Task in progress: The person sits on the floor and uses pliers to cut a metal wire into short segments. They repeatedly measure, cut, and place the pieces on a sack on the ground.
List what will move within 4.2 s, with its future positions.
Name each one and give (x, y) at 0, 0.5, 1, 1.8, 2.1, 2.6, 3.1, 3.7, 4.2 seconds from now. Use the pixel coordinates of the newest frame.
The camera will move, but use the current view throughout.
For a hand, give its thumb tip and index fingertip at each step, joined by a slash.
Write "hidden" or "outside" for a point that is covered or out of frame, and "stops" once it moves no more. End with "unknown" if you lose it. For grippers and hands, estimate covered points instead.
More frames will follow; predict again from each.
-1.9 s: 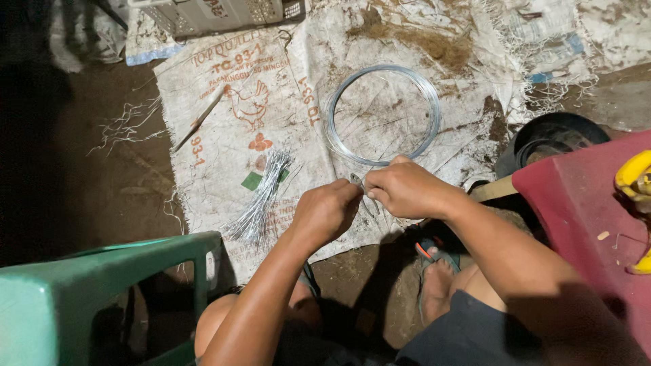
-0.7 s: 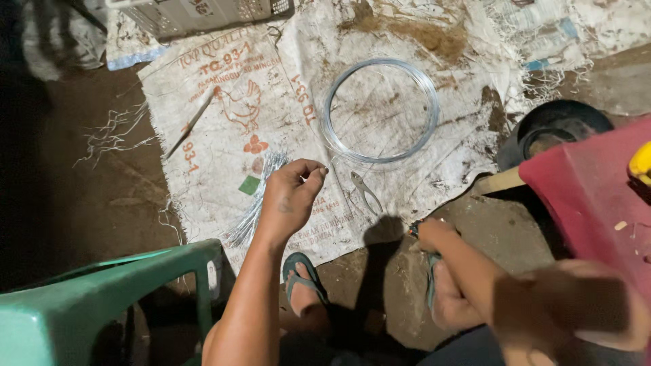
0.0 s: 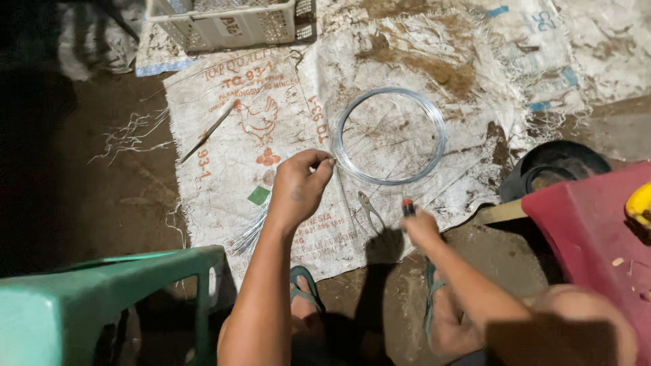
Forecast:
black and orange wire cutters: (409, 208) (387, 179) (392, 172) stops
left hand: (331, 160)/(330, 158) (328, 157)/(328, 156) (331, 165)/(329, 167) (328, 168)/(327, 169) stops
right hand: (402, 221)/(407, 220) (390, 209)/(382, 193) (389, 200)/(385, 192) stops

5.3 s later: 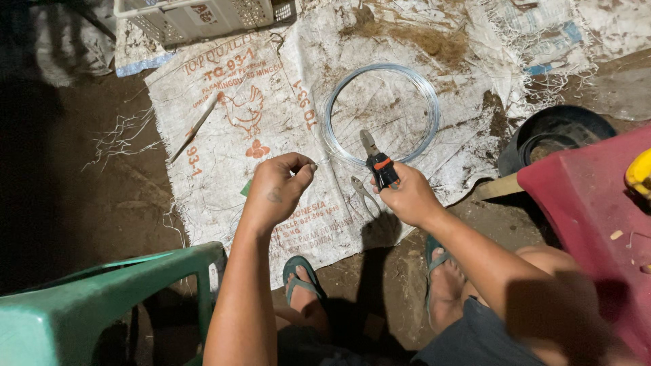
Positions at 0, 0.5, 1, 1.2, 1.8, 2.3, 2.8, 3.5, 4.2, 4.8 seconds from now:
black and orange wire cutters: (379, 165) (378, 162) (385, 163) (393, 167) (425, 226) (430, 253) stops
short thin piece of silver wire: (315, 166) (316, 165) (317, 165) (317, 162) (331, 157) (356, 164) (357, 154) (360, 149) (350, 157) (352, 169)
left hand: (312, 168)/(312, 169) (312, 169)/(311, 170) (312, 169)/(310, 170) (312, 166)/(310, 165) (324, 162)/(326, 159) (350, 169)/(356, 171) (354, 164)/(354, 155) (343, 159)/(342, 151) (332, 169)/(336, 158) (334, 174)/(339, 165)
right hand: (382, 190)/(375, 182) (379, 189)/(378, 170) (382, 185)/(383, 177) (393, 185)/(403, 175) (407, 218)/(420, 208) (362, 165)/(357, 161) (364, 151)/(366, 149) (386, 129)/(383, 115) (367, 162)/(361, 155) (371, 170)/(360, 148)

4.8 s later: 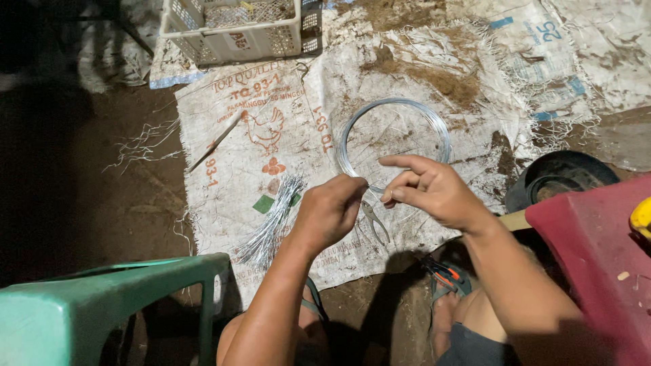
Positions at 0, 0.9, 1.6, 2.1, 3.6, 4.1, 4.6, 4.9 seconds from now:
short thin piece of silver wire: (376, 191) (386, 211) (393, 210) (383, 199) (370, 184) (365, 196) (378, 204) (375, 198)
left hand: (359, 194)/(365, 186) (384, 217)/(383, 214) (385, 218)/(387, 221) (377, 206)/(383, 208) (371, 191)/(365, 190) (360, 199)/(355, 197) (379, 216)/(377, 215) (373, 209)/(369, 201)
right hand: (394, 194)/(384, 172) (391, 211)/(391, 210) (382, 175)/(382, 180) (391, 199)/(389, 194) (372, 190)/(366, 191) (381, 202)/(373, 197) (387, 201)/(381, 205) (381, 193)/(375, 194)

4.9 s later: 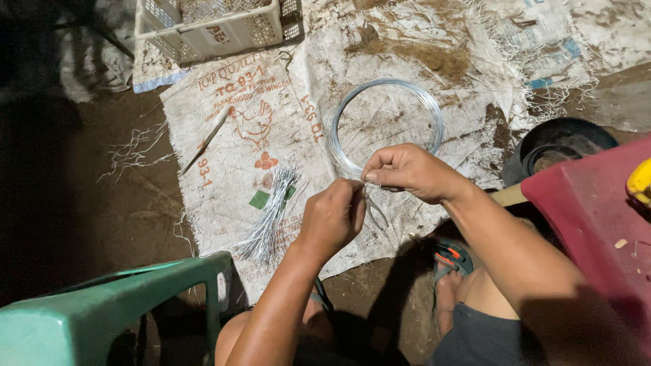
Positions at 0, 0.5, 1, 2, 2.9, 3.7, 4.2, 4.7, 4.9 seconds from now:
short thin piece of silver wire: (365, 184) (350, 179) (360, 189) (353, 185) (364, 196) (351, 186) (361, 193) (350, 186) (353, 185)
left hand: (364, 195)/(358, 188) (345, 182)/(342, 181) (355, 200)/(348, 201) (346, 191)/(343, 184) (363, 212)/(359, 208) (347, 193)/(340, 191) (358, 204)/(353, 201) (344, 191)/(337, 192) (347, 192)/(338, 192)
right hand: (372, 178)/(367, 180) (355, 184)/(351, 189) (371, 188)/(369, 185) (364, 196)/(362, 195) (374, 188)/(375, 188) (362, 194)/(361, 193) (362, 185)/(362, 191) (358, 193)/(358, 192) (363, 194)/(363, 194)

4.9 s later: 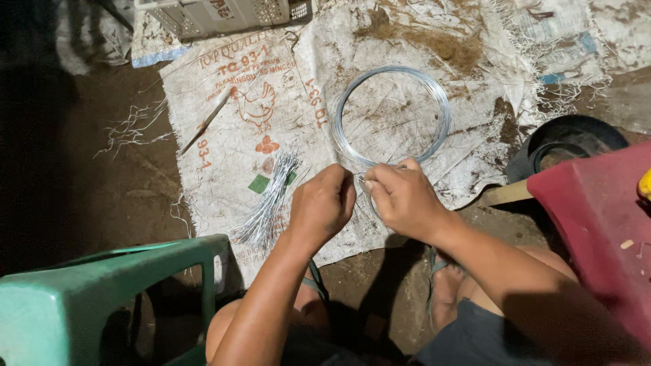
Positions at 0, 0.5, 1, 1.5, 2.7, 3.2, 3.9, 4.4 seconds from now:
short thin piece of silver wire: (359, 176) (366, 187) (357, 184) (364, 187) (364, 187) (371, 193) (356, 181) (366, 181)
left hand: (353, 182)/(343, 182) (361, 206)/(359, 204) (354, 188)/(348, 187) (358, 202)/(351, 201) (359, 201)/(355, 201) (360, 204)/(356, 208) (350, 181)/(350, 181) (359, 185)/(360, 184)
right hand: (369, 185)/(368, 185) (375, 187)/(376, 184) (361, 189)/(357, 194) (371, 184)/(369, 182) (373, 187)/(371, 186) (373, 194)/(369, 199) (398, 170)/(392, 159) (373, 179)/(373, 182)

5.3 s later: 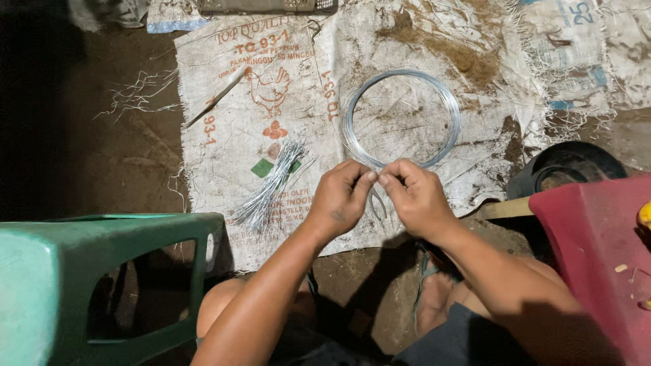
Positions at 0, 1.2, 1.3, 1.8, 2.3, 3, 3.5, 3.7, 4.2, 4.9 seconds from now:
short thin piece of silver wire: (377, 176) (379, 170) (387, 172) (389, 172) (380, 177) (386, 175) (384, 192) (384, 189) (372, 165) (344, 170)
left hand: (374, 174)/(372, 176) (371, 170)/(368, 160) (381, 184)/(382, 170) (371, 184)/(386, 168) (377, 176)/(378, 185) (385, 183)/(380, 181) (381, 195)/(377, 197) (382, 191)/(382, 195) (367, 154)/(364, 157) (332, 133)/(331, 140)
right hand: (384, 180)/(383, 182) (387, 173)/(387, 175) (391, 168)/(390, 171) (393, 172)/(392, 175) (389, 177)/(388, 175) (390, 172)/(392, 174) (390, 188)/(390, 187) (389, 187)/(389, 186) (374, 172)/(369, 172) (350, 196)/(341, 195)

